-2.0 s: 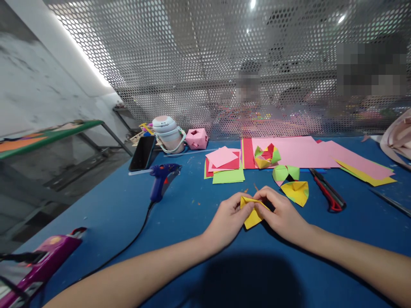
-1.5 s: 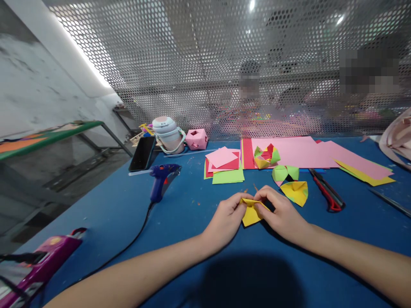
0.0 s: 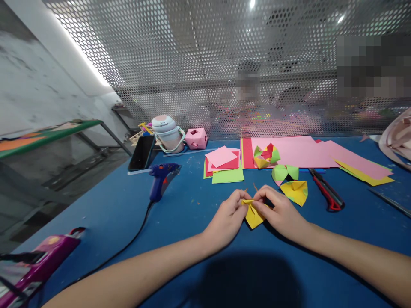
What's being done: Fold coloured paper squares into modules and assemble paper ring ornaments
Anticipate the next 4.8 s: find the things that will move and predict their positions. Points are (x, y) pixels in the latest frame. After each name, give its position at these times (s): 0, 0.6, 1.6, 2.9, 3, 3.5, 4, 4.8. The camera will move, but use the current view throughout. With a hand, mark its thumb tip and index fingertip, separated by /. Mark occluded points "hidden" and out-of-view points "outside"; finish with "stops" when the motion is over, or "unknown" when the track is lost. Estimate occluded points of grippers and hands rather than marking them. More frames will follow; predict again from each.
left hand: (248, 204)/(251, 204) (249, 199)/(249, 206) (250, 196)/(257, 197) (253, 199)/(255, 211) (253, 200)/(255, 212) (252, 197)/(258, 209) (253, 199)/(260, 209) (254, 204)/(258, 214)

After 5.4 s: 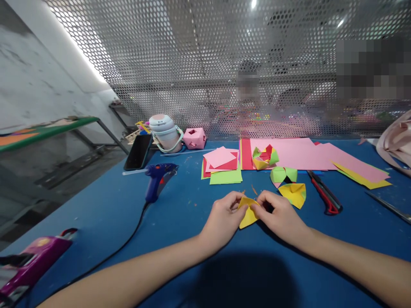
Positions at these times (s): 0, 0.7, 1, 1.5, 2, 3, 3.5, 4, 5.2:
yellow folded paper module: (248, 214) (246, 215) (247, 220) (248, 221) (251, 212) (268, 186) stops
yellow folded paper module: (294, 193) (294, 193) (294, 193) (294, 193) (294, 193) (303, 180) (288, 182) (284, 184) (284, 184)
left hand: (248, 205)/(250, 204) (247, 207)/(250, 204) (248, 206)/(254, 207) (247, 210)/(253, 213) (251, 218)/(254, 199) (233, 196)/(240, 197) (226, 184)/(227, 178) (225, 180)/(224, 180) (232, 182)/(225, 180)
right hand: (255, 205)/(261, 212) (253, 206)/(255, 214) (253, 208)/(255, 216) (255, 211)/(257, 219) (261, 206)/(266, 216) (307, 173)/(313, 182) (293, 177)/(293, 185) (263, 219)/(272, 230) (260, 220)/(268, 229)

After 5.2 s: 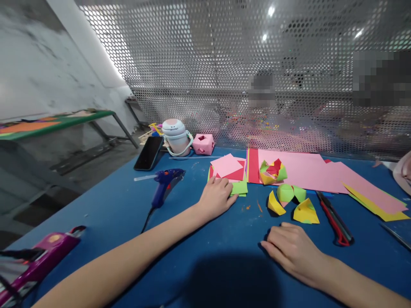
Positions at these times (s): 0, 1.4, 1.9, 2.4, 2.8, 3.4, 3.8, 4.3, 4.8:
pink paper square: (231, 179) (231, 179) (229, 179) (227, 180) (228, 182) (227, 184) (227, 189) (244, 197) (248, 223)
left hand: (237, 195)/(230, 192) (225, 182)/(227, 183) (224, 184)/(226, 188) (211, 179)/(217, 173) (214, 180)/(219, 176) (219, 178)/(220, 177) (221, 187)/(223, 176) (232, 193)/(232, 186) (234, 205)/(243, 201)
right hand: (264, 243)/(271, 252) (240, 176)/(239, 179) (240, 184)/(239, 186) (245, 182)/(242, 187) (244, 184)/(245, 188) (239, 190)/(240, 192) (236, 200)/(240, 206) (259, 226)/(259, 231) (267, 225)/(277, 246)

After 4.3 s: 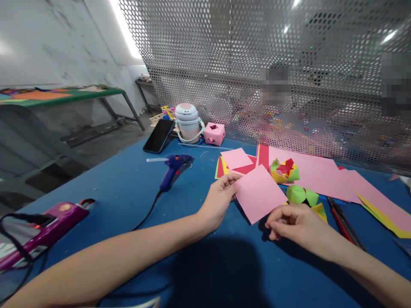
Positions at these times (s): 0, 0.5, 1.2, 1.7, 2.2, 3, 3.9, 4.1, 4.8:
pink paper square: (259, 193) (262, 221) (262, 221) (262, 221) (262, 221) (262, 221) (260, 225) stops
left hand: (243, 187)/(243, 180) (244, 200)/(254, 197) (267, 249)/(279, 255) (266, 261)/(287, 268) (259, 260)/(261, 275) (247, 207)/(249, 201) (253, 221)/(255, 204) (253, 221)/(254, 206) (256, 225)/(257, 211)
right hand: (269, 225)/(268, 229) (279, 225)/(288, 248) (273, 244)/(269, 257) (280, 263)/(286, 265) (388, 203)/(387, 209) (277, 256)/(270, 245) (266, 223)/(259, 206) (268, 223)/(260, 211) (266, 222)/(257, 215)

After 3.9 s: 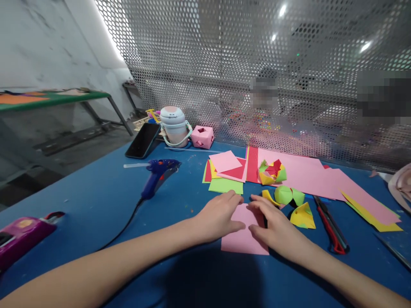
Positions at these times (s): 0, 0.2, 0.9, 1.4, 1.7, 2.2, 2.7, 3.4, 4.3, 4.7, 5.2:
pink paper square: (245, 229) (246, 229) (244, 231) (245, 232) (247, 235) (254, 237) (257, 235) (257, 241) (243, 232) (235, 231) (231, 230)
left hand: (242, 225)/(243, 207) (241, 225)/(242, 209) (245, 229)/(245, 214) (240, 221)/(244, 213) (243, 214)/(240, 223) (242, 220)/(246, 221) (241, 211)/(241, 219) (225, 221)/(231, 221) (225, 214)/(229, 212) (223, 211)/(227, 216) (223, 210)/(227, 214)
right hand: (254, 225)/(247, 209) (256, 226)/(248, 214) (254, 225)/(245, 218) (255, 226)/(244, 217) (254, 228)/(243, 214) (256, 220)/(245, 210) (258, 209)/(254, 210) (256, 212)/(253, 216) (247, 241)/(243, 244) (250, 240)/(245, 241) (249, 243)/(238, 240)

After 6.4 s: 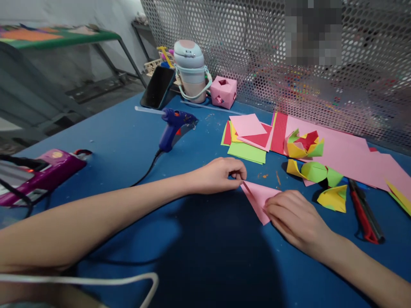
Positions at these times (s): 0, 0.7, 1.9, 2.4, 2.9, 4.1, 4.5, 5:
right hand: (273, 215)/(264, 214) (269, 219)/(262, 224) (274, 216)/(261, 209) (287, 216)/(268, 202) (277, 220)/(268, 216) (274, 224)/(265, 221) (274, 226)/(264, 224) (275, 232)/(263, 223)

